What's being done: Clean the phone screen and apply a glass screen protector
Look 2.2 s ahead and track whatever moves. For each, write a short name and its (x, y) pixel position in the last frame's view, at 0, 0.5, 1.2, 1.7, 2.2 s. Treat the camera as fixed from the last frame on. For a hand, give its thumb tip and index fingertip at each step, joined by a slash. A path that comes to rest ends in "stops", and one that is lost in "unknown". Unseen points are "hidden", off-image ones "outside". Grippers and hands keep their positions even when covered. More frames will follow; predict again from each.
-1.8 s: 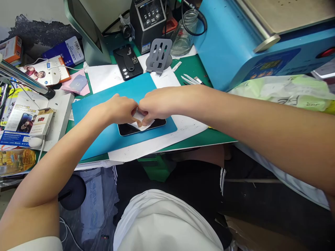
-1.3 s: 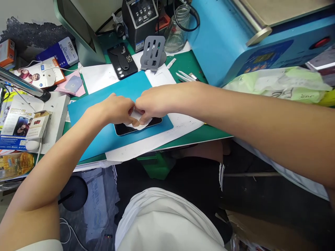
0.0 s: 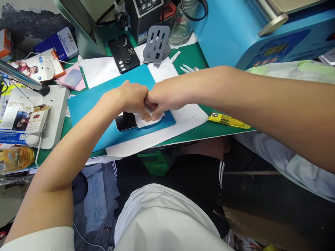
white cleaning cloth: (148, 118) (148, 108) (143, 111) (143, 113) (145, 114)
left hand: (150, 120)/(145, 112) (154, 111)/(146, 101) (147, 114)/(142, 107) (145, 113)/(145, 106) (148, 113)/(145, 108)
right hand: (150, 117)/(160, 113) (152, 102)/(162, 98) (148, 113)/(150, 105) (150, 115)/(147, 108) (149, 119)/(154, 109)

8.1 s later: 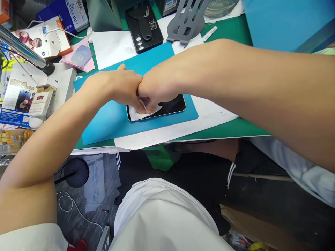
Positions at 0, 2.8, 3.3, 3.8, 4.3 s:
white cleaning cloth: (142, 110) (159, 105) (152, 100) (145, 95) (133, 80)
right hand: (145, 111)/(155, 101) (150, 101)/(176, 85) unknown

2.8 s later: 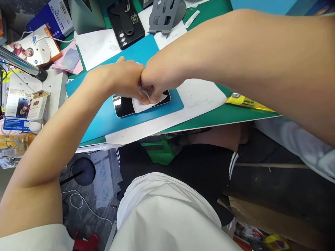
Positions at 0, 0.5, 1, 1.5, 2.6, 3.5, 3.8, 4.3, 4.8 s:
white cleaning cloth: (147, 100) (139, 96) (133, 92) (120, 78) (113, 77) (115, 77) stops

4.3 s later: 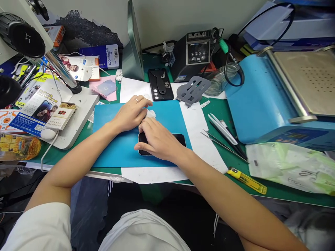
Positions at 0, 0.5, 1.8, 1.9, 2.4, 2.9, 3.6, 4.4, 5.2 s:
white cleaning cloth: (151, 114) (150, 114) (142, 113) (139, 113) (131, 108) (144, 119) (163, 130) (168, 139) (159, 144)
clear glass screen protector: (162, 144) (163, 143) (178, 139) (176, 134) (157, 108) (166, 119) (167, 121) (166, 121) (163, 121)
left hand: (143, 109)/(151, 109) (144, 108)/(150, 108) (134, 105)/(136, 108) (133, 104)/(134, 107) (124, 96)/(125, 104) (137, 111)/(141, 113) (156, 130)/(160, 125) (165, 141)/(166, 134) (154, 141)/(158, 134)
right hand: (130, 143)/(141, 137) (130, 140)/(142, 137) (156, 122)/(156, 123) (156, 117)/(157, 117) (145, 95)/(141, 100) (141, 120)/(148, 115) (167, 134)/(166, 120) (174, 136)/(165, 123) (164, 139)/(158, 131)

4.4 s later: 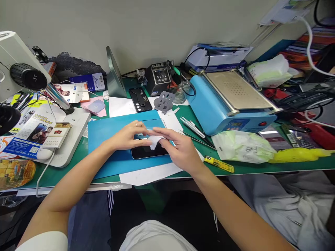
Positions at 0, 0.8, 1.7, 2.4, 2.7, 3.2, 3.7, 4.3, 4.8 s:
white cleaning cloth: (155, 142) (150, 148) (139, 148) (145, 147) (140, 148) (164, 148) (158, 144) (137, 150) (159, 156)
left hand: (154, 144)/(154, 139) (145, 145)/(148, 139) (131, 120)/(133, 122) (132, 121)/(134, 122) (132, 120)/(134, 121) (131, 119)/(133, 121) (133, 121)/(135, 122) (130, 118)/(132, 120) (130, 118)/(132, 120)
right hand: (160, 139)/(151, 129) (153, 143)/(147, 137) (122, 176)/(130, 143) (125, 172)/(134, 140) (127, 177)/(129, 144) (155, 172)/(160, 141) (143, 164)/(152, 135) (118, 177)/(127, 146) (145, 185)/(150, 150)

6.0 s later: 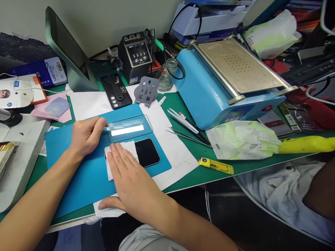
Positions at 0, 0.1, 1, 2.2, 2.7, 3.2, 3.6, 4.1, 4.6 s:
white cleaning cloth: (121, 158) (119, 160) (139, 153) (127, 160) (128, 162) (128, 162) (127, 158) (118, 163) (143, 150)
left hand: (102, 120)/(107, 129) (102, 118)/(106, 129) (102, 122)/(106, 119) (105, 124)/(106, 130) (103, 124)/(105, 129) stops
right hand: (94, 205)/(107, 152) (90, 212)/(105, 154) (117, 211)/(124, 145) (111, 199)/(110, 156) unknown

